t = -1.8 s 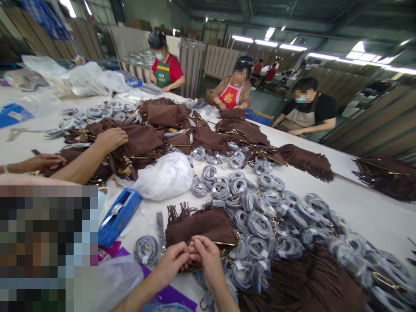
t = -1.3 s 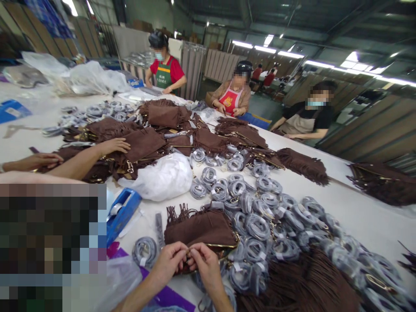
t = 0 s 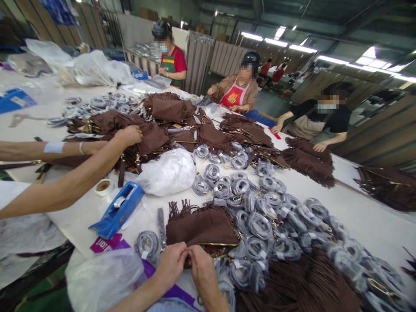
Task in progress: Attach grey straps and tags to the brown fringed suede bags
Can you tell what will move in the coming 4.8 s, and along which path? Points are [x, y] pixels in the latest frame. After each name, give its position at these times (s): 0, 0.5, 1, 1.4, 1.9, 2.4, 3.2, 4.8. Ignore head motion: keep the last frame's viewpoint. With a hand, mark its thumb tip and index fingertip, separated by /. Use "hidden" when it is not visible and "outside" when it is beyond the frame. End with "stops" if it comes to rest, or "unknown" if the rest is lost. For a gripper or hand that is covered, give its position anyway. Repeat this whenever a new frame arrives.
brown fringed suede bag: [202, 229] [201, 232] [199, 226] [198, 225] [198, 223] [196, 235] [196, 224] [196, 228]
coiled grey strap: [147, 244] [147, 244] [179, 281] [198, 288] [208, 292] [224, 306] stops
left hand: [185, 251]/[188, 260] [173, 264]/[177, 257] [181, 235]/[182, 242] [180, 252]/[176, 252] [190, 233]/[193, 234] [173, 249]/[178, 250] [159, 225]/[161, 225] [210, 267]/[211, 270]
right hand: [192, 251]/[185, 257] [197, 265]/[194, 264] [184, 300]/[182, 261] [206, 294]/[204, 273] [218, 271]/[211, 266] [214, 241]/[209, 238] [234, 258]/[224, 238] [222, 264]/[217, 273]

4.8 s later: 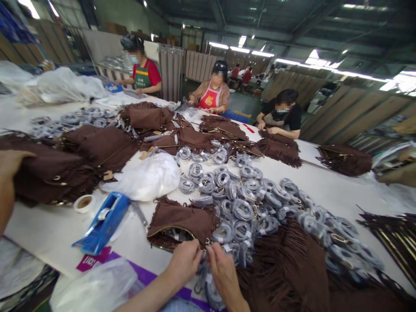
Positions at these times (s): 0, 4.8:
right hand: [208, 249]/[206, 259] [203, 141]/[203, 142]

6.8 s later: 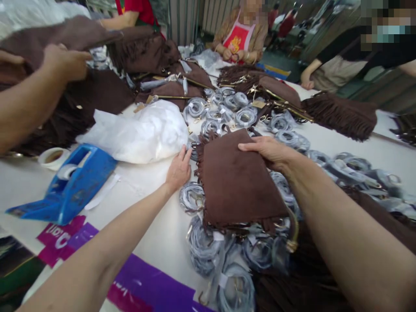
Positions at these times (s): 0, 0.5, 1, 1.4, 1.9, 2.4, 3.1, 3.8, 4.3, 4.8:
brown fringed suede bag: [239, 180] [190, 179] [183, 232] [184, 238] [179, 241] [193, 208] [199, 208] [209, 229] stops
right hand: [236, 149]/[236, 148] [213, 195]/[219, 193] [201, 258]/[210, 252] [205, 270]/[216, 265] outside/[180, 275] [246, 256]/[247, 243] [258, 242]/[262, 248] [177, 242]/[173, 243] [126, 200]/[126, 200] [132, 200]/[129, 200]

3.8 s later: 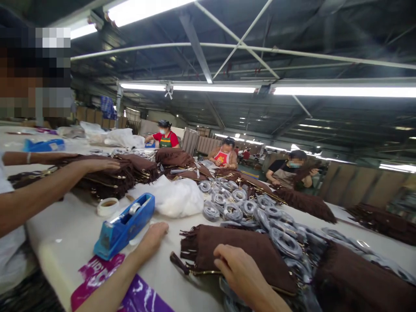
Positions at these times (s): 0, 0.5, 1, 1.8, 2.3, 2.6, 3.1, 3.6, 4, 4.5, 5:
brown fringed suede bag: [242, 256] [242, 254] [242, 254] [243, 258] [239, 251] [239, 251] [242, 250] [249, 248] [242, 247] [233, 244] [232, 244]
left hand: [166, 232]/[167, 237] [165, 225]/[163, 232] [165, 225]/[164, 230] [165, 226]/[166, 230] [222, 265]/[225, 263] unknown
right hand: [220, 260]/[217, 264] [174, 231]/[172, 233] [173, 237]/[168, 238] [197, 251]/[197, 256] outside unknown

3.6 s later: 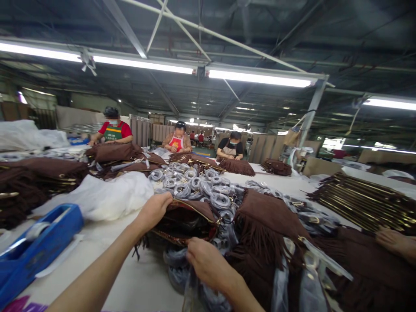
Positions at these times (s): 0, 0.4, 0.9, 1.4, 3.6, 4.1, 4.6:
brown fringed suede bag: [185, 220] [177, 222] [175, 222] [174, 222] [171, 221] [169, 217] [184, 186]
left hand: [171, 199]/[169, 208] [181, 222]/[186, 225] [202, 231]/[210, 216] [199, 230]/[208, 221] [134, 236]/[131, 241] unknown
right hand: [190, 251]/[189, 260] [202, 214]/[204, 224] [210, 217]/[213, 225] [208, 207]/[210, 213] [175, 233]/[177, 231] [217, 214]/[218, 222] [232, 168]/[235, 177]

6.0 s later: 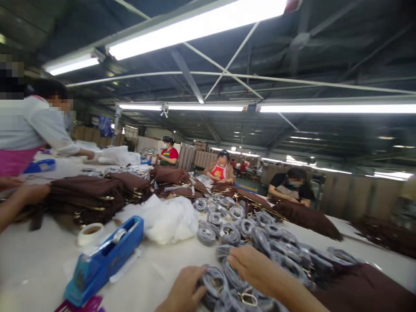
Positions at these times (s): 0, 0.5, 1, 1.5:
coiled grey strap: [213, 285] [203, 282] [209, 286] [211, 287]
left hand: [203, 293]/[210, 271] [196, 280]/[204, 263] [194, 278]/[204, 271] [148, 265]/[159, 257]
right hand: [233, 260]/[235, 275] [213, 272]/[209, 282] [217, 267]/[211, 276] [218, 267]/[212, 282]

